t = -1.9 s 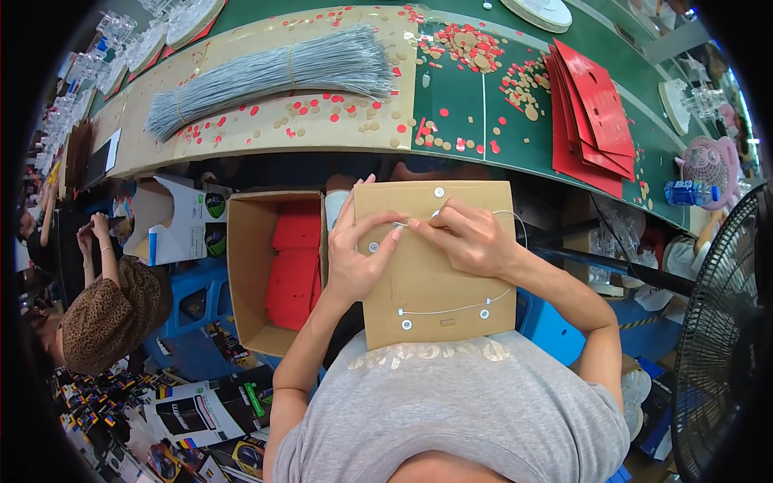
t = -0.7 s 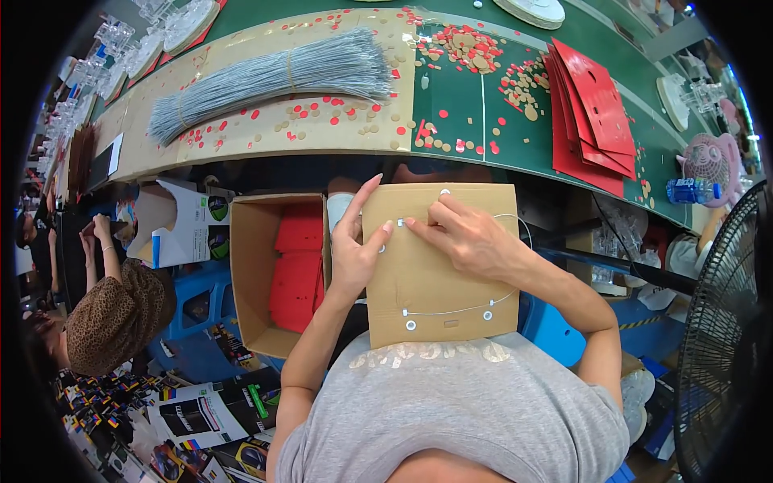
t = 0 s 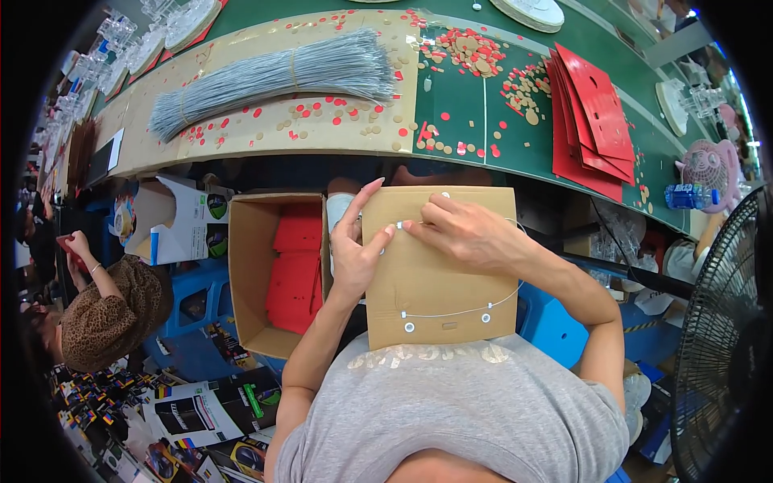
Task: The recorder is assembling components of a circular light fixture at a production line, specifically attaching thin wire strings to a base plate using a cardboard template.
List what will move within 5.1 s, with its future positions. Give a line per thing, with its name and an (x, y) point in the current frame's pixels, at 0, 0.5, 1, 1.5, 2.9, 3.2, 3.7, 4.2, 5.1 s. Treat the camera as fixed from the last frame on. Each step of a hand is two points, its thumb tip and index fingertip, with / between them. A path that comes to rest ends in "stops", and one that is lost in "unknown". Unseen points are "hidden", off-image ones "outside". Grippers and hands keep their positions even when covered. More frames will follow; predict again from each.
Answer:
red and brown cardboard sheet: (441, 268) (440, 268) (440, 269) (440, 255) (430, 258) (416, 233) (424, 271) (415, 277) (425, 272)
thin silver wire tie: (449, 313) (449, 313) (449, 311) (452, 309) (428, 288) (418, 264) (421, 312) (416, 320) (417, 320)
left hand: (392, 229)/(380, 182) (388, 237)/(376, 182) (384, 232)/(383, 209) (375, 238)/(374, 244) (366, 234)/(360, 208) (388, 214)/(379, 182) (397, 229)/(394, 212) (391, 230)/(383, 223) (396, 221)/(396, 212)
right hand: (439, 244)/(411, 217) (434, 246)/(413, 225) (436, 247)/(425, 223) (493, 274)/(510, 249) (392, 234)/(386, 180) (401, 191)/(434, 155) (430, 219)/(426, 213) (422, 222)/(421, 220) (410, 222)/(420, 228)

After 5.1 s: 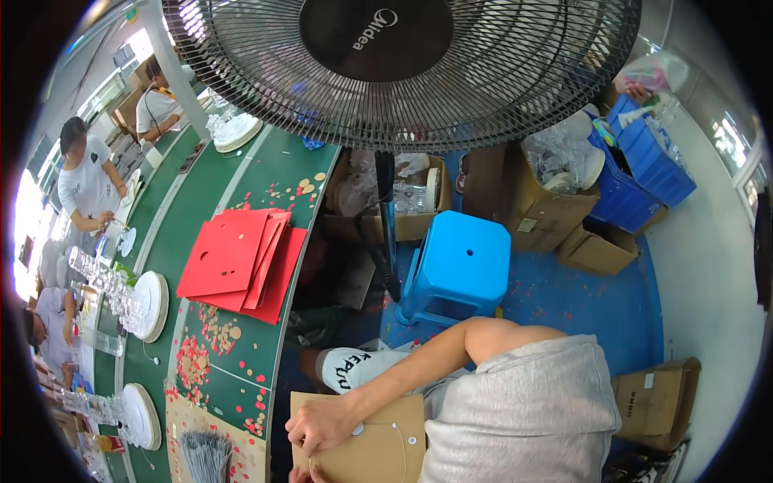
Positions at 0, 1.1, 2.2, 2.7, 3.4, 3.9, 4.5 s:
red and brown cardboard sheet: (360, 444) (367, 451) (384, 390) (373, 390) (371, 385) (371, 377) (365, 385)
thin silver wire tie: (405, 452) (406, 452) (408, 436) (401, 432) (405, 433) (405, 417) (399, 424)
left hand: (312, 464)/(305, 465) (317, 469)/(313, 468) (342, 440)/(330, 444) (341, 441)/(318, 437) (333, 443)/(312, 434) (339, 435)/(320, 426) (334, 441)/(311, 430)
right hand: (315, 454)/(319, 448) (322, 461)/(324, 451) (317, 438)/(310, 440) (317, 425)/(310, 422) (320, 429)/(312, 424) (322, 417)/(292, 406) (327, 349)/(321, 348)

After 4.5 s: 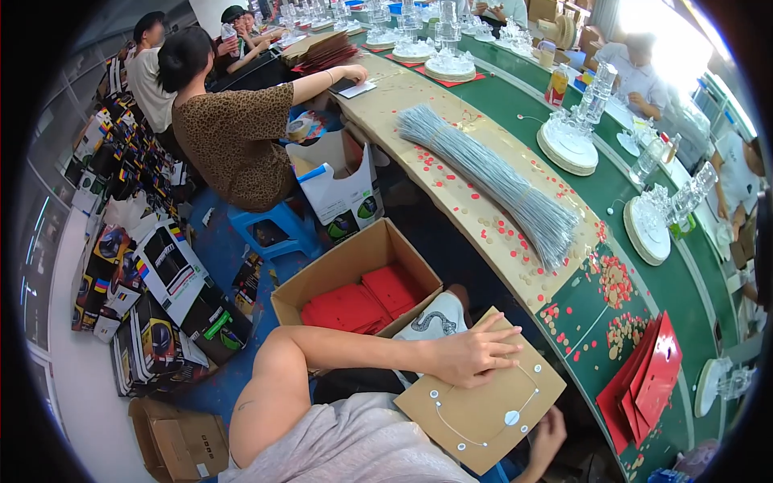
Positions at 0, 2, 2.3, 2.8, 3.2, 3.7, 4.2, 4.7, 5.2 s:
red and brown cardboard sheet: (482, 396) (655, 277) stops
clear plastic tower lamp with round white base: (656, 221) (656, 221) (646, 204) (686, 278) (503, 410) (482, 397) (482, 363) (495, 364) (493, 355)
left hand: (489, 371)/(513, 363) (703, 205)/(696, 163) (684, 176)/(677, 143) outside (459, 314)/(486, 332) (462, 371)/(479, 378) (454, 351)/(483, 334) (435, 364)/(427, 358) (438, 383)/(434, 388)
right hand: (542, 412)/(545, 404) (704, 301)/(702, 301) (668, 255)/(668, 255) (667, 259)/(661, 236) (564, 450)/(563, 428) (532, 439)/(546, 426) (435, 406)/(471, 383) (442, 387)/(473, 359) (447, 389)/(488, 361)

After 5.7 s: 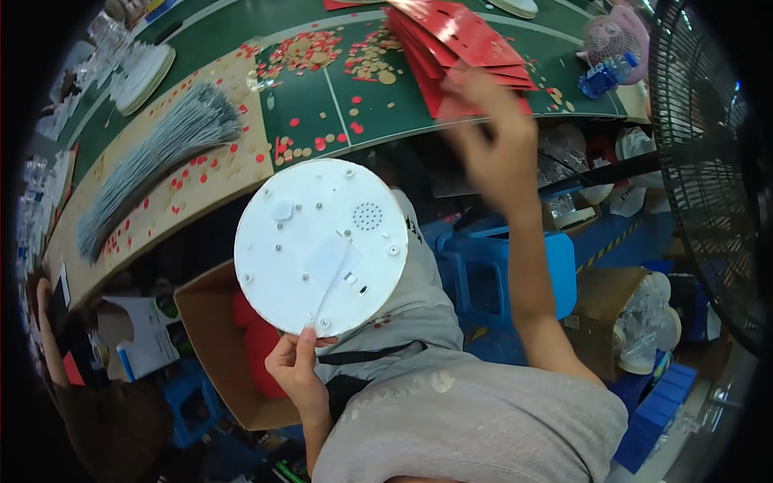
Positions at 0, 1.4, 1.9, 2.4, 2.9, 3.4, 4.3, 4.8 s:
red and brown cardboard sheet: (465, 33) (329, 258) (321, 260) (326, 270) (351, 285) (348, 292) (349, 283) (342, 277)
small red punched-out cardboard disc: hidden hidden hidden (317, 330) (331, 348) (329, 354) (325, 344) (180, 258)
left hand: (303, 325)/(319, 342) (308, 338)/(321, 326) (304, 343)/(322, 342) (303, 339)/(291, 317) (300, 293)/(258, 247) (231, 263)/(214, 241) (287, 332)/(267, 320) (226, 312)/(216, 302)
right hand: (441, 121)/(453, 78) (425, 217)/(418, 188) (411, 237)/(405, 192) (419, 268)/(376, 251) (387, 260)/(351, 198) (387, 259)/(378, 233) (385, 243)/(372, 215) (378, 234)/(363, 208)

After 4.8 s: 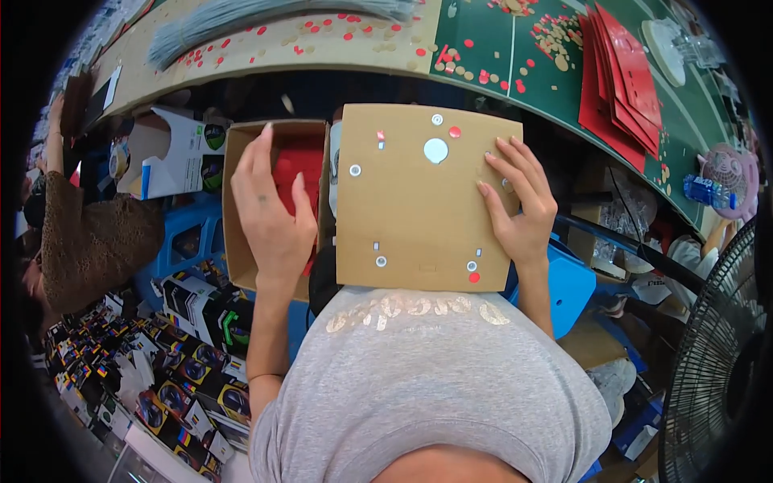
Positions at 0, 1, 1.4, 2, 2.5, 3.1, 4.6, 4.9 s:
red and brown cardboard sheet: (426, 199) (429, 189) (434, 187) (456, 183) (441, 179) (442, 176) (437, 170) (431, 177)
thin silver wire tie: hidden (406, 23) (525, 102) (671, 309) (592, 239) (589, 224) (576, 219) (564, 206)
left hand: (310, 178)/(306, 164) (431, 214)/(448, 172) (448, 266)/(455, 190) (432, 269)/(468, 189) (432, 268)/(469, 230) (434, 267)/(474, 234) (452, 247)/(463, 208) (464, 234)/(475, 217)
right hand: (486, 185)/(491, 157) (424, 20)/(428, 21) (631, 200)/(627, 193) (637, 472)/(650, 460) (521, 245)/(511, 224) (519, 243)/(496, 226) (506, 249)/(495, 223) (472, 263)/(494, 206)

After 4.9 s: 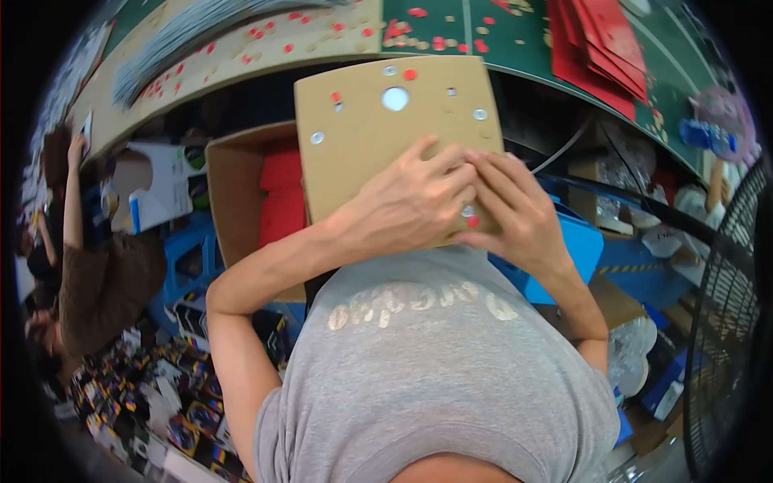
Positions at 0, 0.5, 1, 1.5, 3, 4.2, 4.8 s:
red and brown cardboard sheet: (399, 151) (414, 157) (418, 162) (410, 157) (411, 156) (417, 151) (405, 168)
thin silver wire tie: (550, 159) (483, 196) (501, 196) (498, 185) (491, 194) (521, 183) (518, 203)
left hand: (445, 205)/(453, 185) (361, 218)/(355, 218) (363, 220)/(326, 137) (366, 220)/(323, 133) (365, 219)/(333, 144) (410, 218)/(444, 167) (426, 197)/(445, 134)
right hand: (459, 234)/(471, 170) (458, 225)/(446, 185) (410, 224)/(375, 202) (422, 227)/(397, 209) (417, 228)/(391, 210) (646, 151)/(640, 128) (486, 126)/(479, 113)

